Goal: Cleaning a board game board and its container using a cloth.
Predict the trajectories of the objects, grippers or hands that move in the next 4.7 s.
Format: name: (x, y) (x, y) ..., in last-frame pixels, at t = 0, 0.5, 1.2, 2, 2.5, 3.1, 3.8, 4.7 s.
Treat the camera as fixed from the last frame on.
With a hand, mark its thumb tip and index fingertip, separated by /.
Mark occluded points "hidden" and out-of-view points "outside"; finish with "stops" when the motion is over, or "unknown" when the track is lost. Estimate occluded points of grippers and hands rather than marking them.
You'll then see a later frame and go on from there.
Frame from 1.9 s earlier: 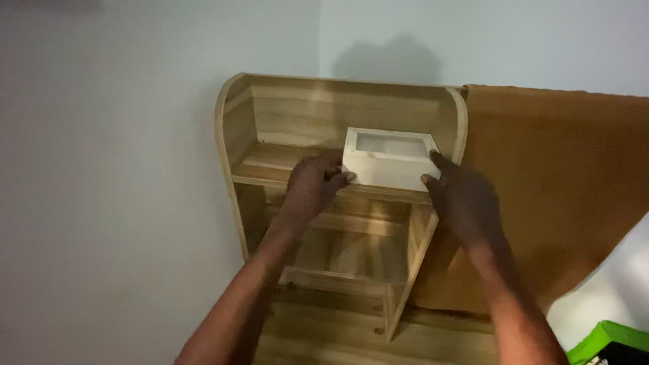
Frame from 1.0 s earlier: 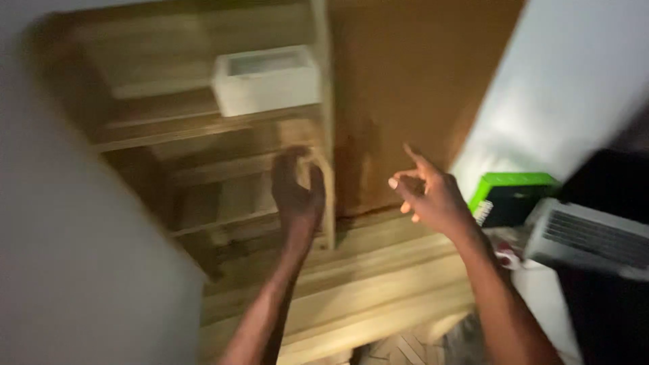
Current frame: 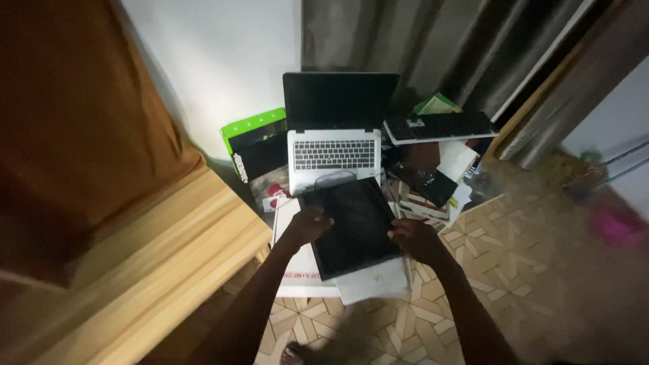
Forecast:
black two-compartment game board tray: (350, 229) (366, 237) (368, 249) (354, 255) (357, 257) (357, 257) (357, 257) (368, 259)
camouflage and black cloth pad: (357, 221) (371, 231) (410, 190) (409, 207) (416, 190) (358, 193) (313, 209) (372, 192)
black computer mouse: hidden hidden (397, 204) (397, 204) (366, 210) (314, 183) (251, 203) (255, 220)
left hand: (333, 222)/(320, 219) (326, 225)/(320, 227) (320, 248)/(323, 256) (314, 257)/(305, 246) (357, 226)/(335, 208) (291, 206)/(280, 180) (255, 214)/(251, 208) (301, 240)/(284, 230)
right hand: (390, 238)/(395, 232) (397, 233)/(406, 228) (434, 184)/(425, 183) (431, 200)/(424, 198) (436, 178)/(432, 174) (374, 194)/(362, 181) (340, 227)/(329, 213) (387, 205)/(376, 181)

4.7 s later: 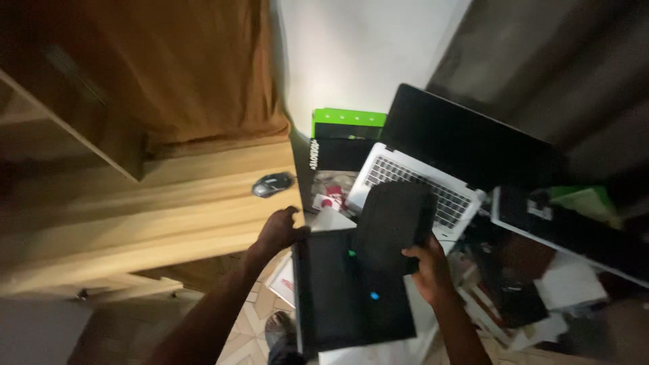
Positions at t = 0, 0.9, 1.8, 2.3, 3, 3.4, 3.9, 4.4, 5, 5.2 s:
black two-compartment game board tray: (353, 289) (323, 286) (308, 296) (279, 275) (293, 285) (319, 280) (393, 294) (326, 273) (283, 270) (288, 280)
camouflage and black cloth pad: (396, 227) (432, 284) (416, 291) (416, 291) (408, 292) (440, 264) (348, 258) (337, 248) (343, 226) (347, 232)
small green game piece: (352, 253) (352, 253) (333, 238) (343, 250) (354, 263) hidden hidden hidden hidden hidden
small blue game piece: (374, 296) (374, 296) (363, 288) (358, 284) (363, 309) (363, 309) (363, 309) (363, 309) (363, 309) hidden
left hand: (307, 229)/(298, 211) (265, 265)/(270, 269) (262, 269)/(261, 262) (240, 246)/(239, 237) (248, 252)/(249, 249) (265, 263)/(270, 268) (334, 285)/(334, 270) (294, 276)/(293, 266) (245, 270)/(244, 261) (243, 264)/(255, 254)
right hand: (404, 250)/(411, 217) (444, 282)/(446, 256) (340, 257)/(342, 231) (364, 257)/(367, 252) (409, 287)/(436, 256) (443, 256)/(455, 246) (351, 256)/(335, 231) (344, 268)/(335, 223) (361, 212)/(378, 205) (364, 214)/(363, 213)

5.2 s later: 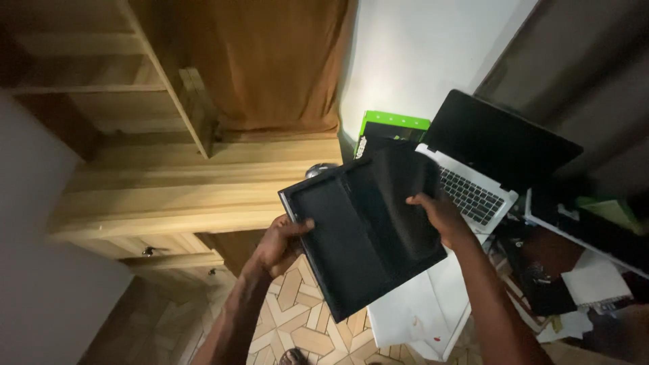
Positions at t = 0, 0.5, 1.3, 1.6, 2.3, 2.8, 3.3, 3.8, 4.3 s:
black two-compartment game board tray: (361, 228) (395, 277) (424, 273) (403, 267) (412, 267) (404, 261) (385, 279) (386, 283) (380, 269)
camouflage and black cloth pad: (408, 201) (401, 217) (418, 218) (431, 213) (418, 216) (419, 233) (404, 249) (383, 244) (395, 248)
left hand: (311, 221)/(319, 217) (366, 244)/(373, 240) (391, 212)/(399, 216) (360, 236)/(357, 236) (369, 197)/(391, 198) (354, 191)/(380, 200) (338, 212)/(344, 211) (331, 222)/(353, 223) (324, 221)/(340, 218)
right hand: (412, 199)/(408, 200) (409, 228)/(416, 203) (408, 251)/(396, 218) (418, 247)/(401, 216) (404, 246)/(406, 221) (422, 259)/(396, 228) (414, 266)/(402, 250) (381, 262)/(369, 241) (385, 270)/(363, 246)

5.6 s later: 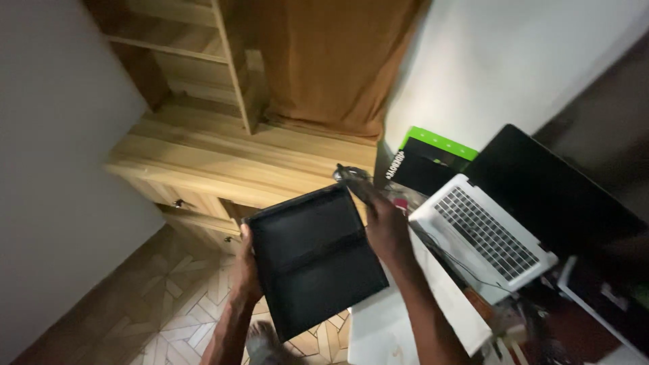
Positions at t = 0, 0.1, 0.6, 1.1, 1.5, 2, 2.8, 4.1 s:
black two-compartment game board tray: (315, 259) (309, 263) (280, 218) (285, 213) (294, 217) (315, 232) (307, 233) (255, 238)
camouflage and black cloth pad: (355, 185) (332, 193) (324, 152) (321, 165) (287, 199) (301, 220) (322, 196) (275, 167)
left hand: (245, 227)/(276, 222) (242, 224)/(269, 217) (213, 189)/(242, 189) (231, 173)/(262, 177) (235, 180)/(267, 181) (248, 192)/(276, 192) (244, 188)/(270, 189) (197, 178)/(230, 186)
right hand: (366, 204)/(364, 189) (332, 214)/(310, 199) (320, 168)/(325, 168) (322, 180)/(326, 177) (298, 213)/(293, 203) (303, 233)/(282, 221) (331, 212)/(316, 188) (282, 189)/(273, 165)

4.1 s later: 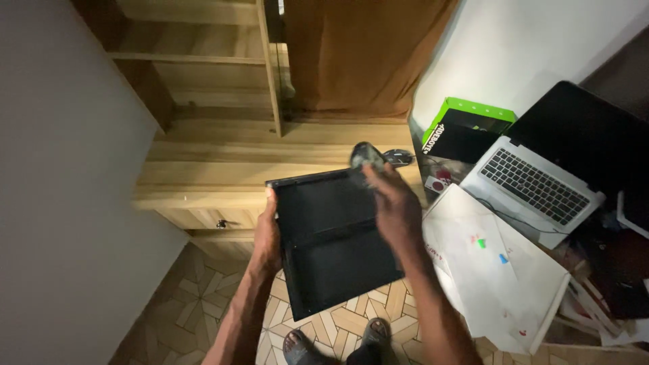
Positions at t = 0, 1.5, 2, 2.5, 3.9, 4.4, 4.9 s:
black two-compartment game board tray: (337, 241) (359, 239) (320, 202) (331, 227) (356, 234) (359, 244) (352, 249)
camouflage and black cloth pad: (368, 165) (308, 231) (325, 250) (389, 216) (396, 180) (406, 192) (397, 217)
left hand: (269, 192)/(292, 194) (306, 232)/(307, 221) (279, 223)/(289, 218) (288, 225)/(295, 222) (309, 223)/(304, 216) (301, 186)/(313, 205) (287, 174)/(301, 182)
right hand: (379, 187)/(367, 164) (309, 245)/(278, 242) (329, 273)/(303, 260) (373, 213)/(389, 185) (373, 191)/(372, 172) (385, 207)/(383, 189) (373, 252)/(364, 223)

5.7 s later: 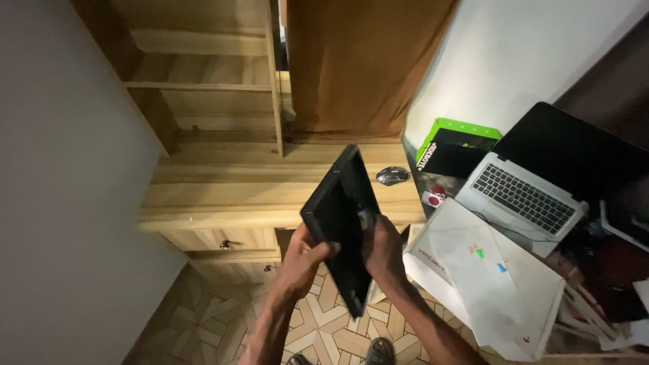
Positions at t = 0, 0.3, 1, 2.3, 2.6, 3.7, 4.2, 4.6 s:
black two-compartment game board tray: (343, 229) (363, 254) (354, 232) (333, 220) (346, 240) (352, 260) (331, 231) (355, 224)
camouflage and black cloth pad: (365, 223) (357, 212) (346, 226) (404, 187) (345, 198) (378, 201) (394, 219) (312, 234)
left hand: (333, 246)/(333, 215) (318, 235)/(319, 225) (269, 191)/(304, 190) (271, 203)/(302, 201) (305, 215)/(312, 227) (313, 218)/(312, 238) (260, 204)/(296, 200) (292, 236)/(305, 222)
right hand: (362, 229)/(366, 223) (331, 223)/(329, 205) (313, 243)/(304, 221) (411, 182)/(407, 191) (326, 208)/(316, 187) (372, 218)/(356, 195) (395, 245)/(389, 216) (307, 272)/(297, 236)

